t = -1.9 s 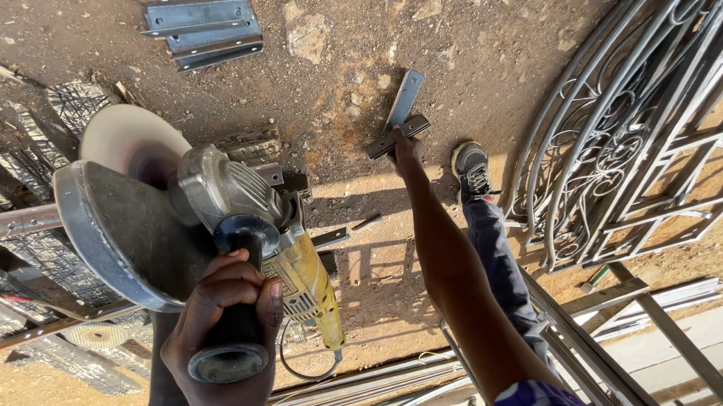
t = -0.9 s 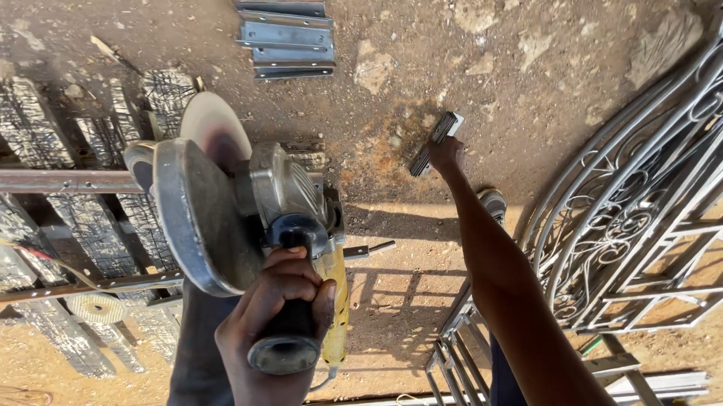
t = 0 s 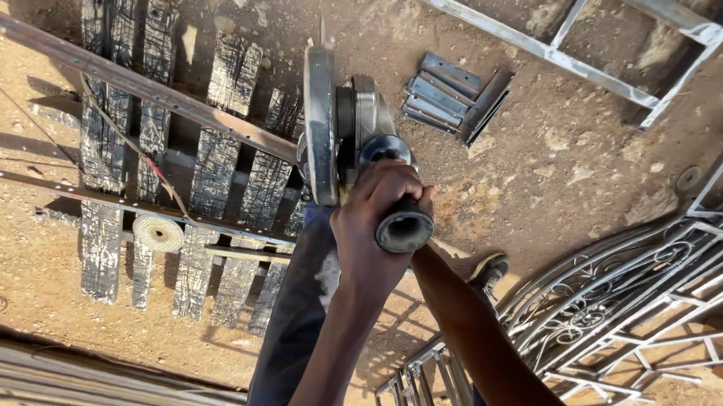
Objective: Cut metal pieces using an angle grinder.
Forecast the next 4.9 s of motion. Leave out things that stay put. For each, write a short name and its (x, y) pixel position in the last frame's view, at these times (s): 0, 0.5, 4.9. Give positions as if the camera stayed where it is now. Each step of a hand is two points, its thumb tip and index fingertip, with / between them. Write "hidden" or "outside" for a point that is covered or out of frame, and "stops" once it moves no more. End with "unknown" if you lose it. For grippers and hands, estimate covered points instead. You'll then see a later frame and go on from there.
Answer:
yellow angle grinder: (359, 141) (364, 234) (427, 308)
long rusty angle iron with holes: (158, 94) (179, 101) (341, 172)
left hand: (436, 184)/(417, 197) (407, 290)/(393, 305) (455, 261)/(442, 258)

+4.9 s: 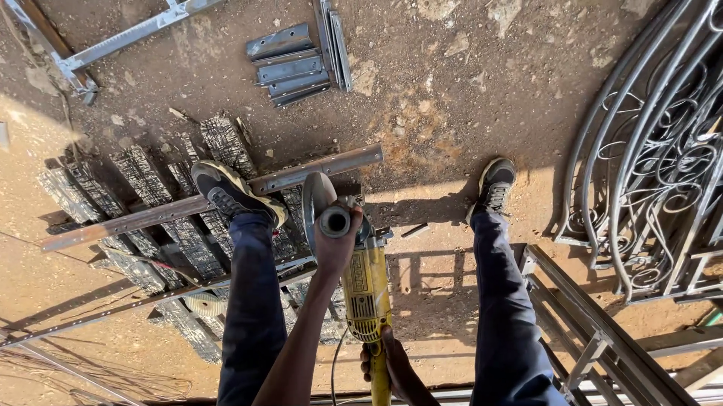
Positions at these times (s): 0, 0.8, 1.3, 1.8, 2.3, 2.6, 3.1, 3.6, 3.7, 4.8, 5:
yellow angle grinder: (359, 271) (350, 268) (351, 263) (351, 258) (353, 257) (353, 252) stops
left hand: (364, 211)/(355, 215) (354, 216)/(346, 206) (350, 212)/(343, 203) (348, 204)/(341, 194) (353, 194)/(344, 193) (349, 192)/(339, 189) (350, 188)/(342, 187) (347, 192)/(339, 193) (347, 191)/(339, 192) (347, 186)/(340, 189) (346, 186)/(336, 188)

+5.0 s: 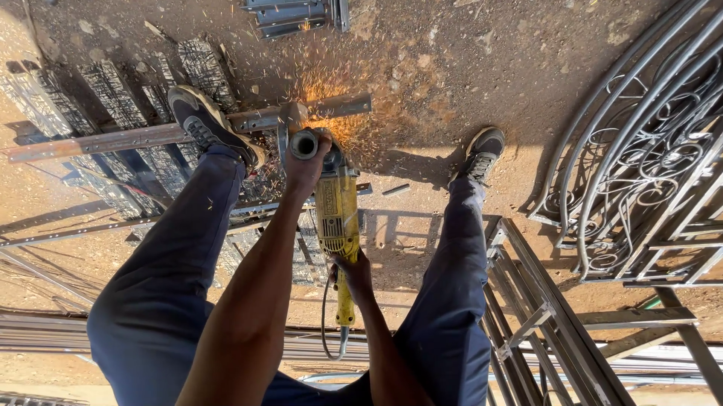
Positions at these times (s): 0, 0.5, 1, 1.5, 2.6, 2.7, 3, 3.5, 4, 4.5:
yellow angle grinder: (333, 198) (320, 208) (256, 212) (134, 180) (293, 187) (318, 199) (364, 203) (382, 211) stops
long rusty angle iron with holes: (179, 133) (179, 133) (179, 133) (122, 142) (248, 118) stops
left hand: (332, 132)/(322, 134) (303, 141)/(298, 153) (212, 205)/(206, 225) (167, 221)/(167, 239) (283, 162)/(264, 180) (304, 157)/(289, 174) (363, 151)/(352, 154) (397, 161)/(389, 150) (400, 159)/(391, 146) (405, 152)/(397, 143)
right hand: (330, 253)/(339, 252) (321, 264)/(330, 256) (331, 243)/(324, 235) (293, 123)/(273, 105) (343, 250)/(313, 251) (364, 263)/(337, 262) (382, 266)/(367, 271) (379, 271)/(381, 273) (379, 268)/(380, 270) (387, 263)/(388, 266)

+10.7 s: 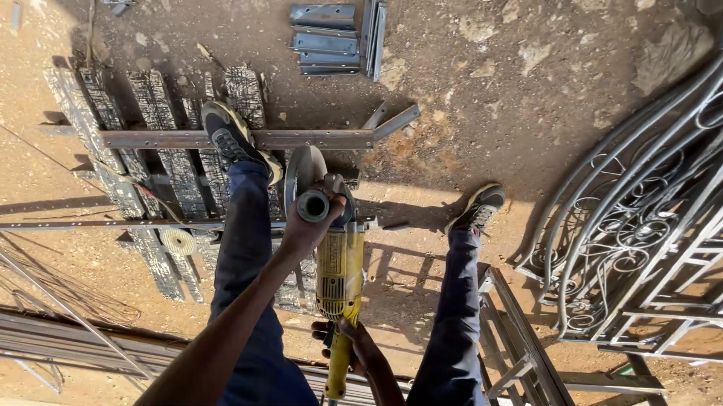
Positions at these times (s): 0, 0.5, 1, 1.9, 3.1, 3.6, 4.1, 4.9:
yellow angle grinder: (336, 254) (305, 232) (309, 229) (315, 221) (323, 223) stops
left hand: (343, 205)/(334, 200) (324, 181)/(318, 179) (325, 182)/(323, 177) (332, 178)/(325, 175) (331, 179)/(327, 171) stops
right hand: (339, 318)/(324, 316) (295, 292)/(298, 294) (300, 285)/(302, 289) (308, 280)/(314, 283) (316, 277)/(322, 273) (318, 273)/(323, 272) stops

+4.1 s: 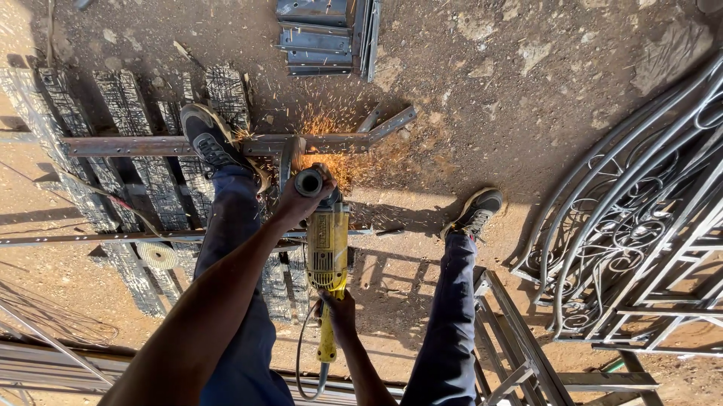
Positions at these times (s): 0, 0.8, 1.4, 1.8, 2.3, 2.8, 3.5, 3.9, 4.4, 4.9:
yellow angle grinder: (324, 235) (323, 234) (316, 228) (325, 233) (295, 244) (131, 195) (174, 193) (299, 237) (322, 246) (325, 246)
long rusty angle iron with holes: (226, 144) (226, 144) (226, 144) (226, 144) (226, 144) (174, 153) (234, 151) (254, 145) stops
left hand: (333, 187)/(331, 179) (329, 187)/(326, 178) (325, 185)/(319, 175) (330, 180)/(323, 170) (268, 233)/(252, 251) (185, 227)/(171, 247) (212, 215)/(201, 235) (295, 199)/(278, 208) (334, 196)/(328, 187) (341, 199)/(335, 188)
right hand: (319, 291)/(321, 291) (319, 290)/(322, 289) (310, 286)/(315, 286) (312, 289)/(314, 288) (340, 302)/(333, 296) (289, 140)/(286, 133) (354, 163)/(346, 136) (343, 296)/(312, 303) (319, 310)/(324, 304) (318, 307)/(320, 308)

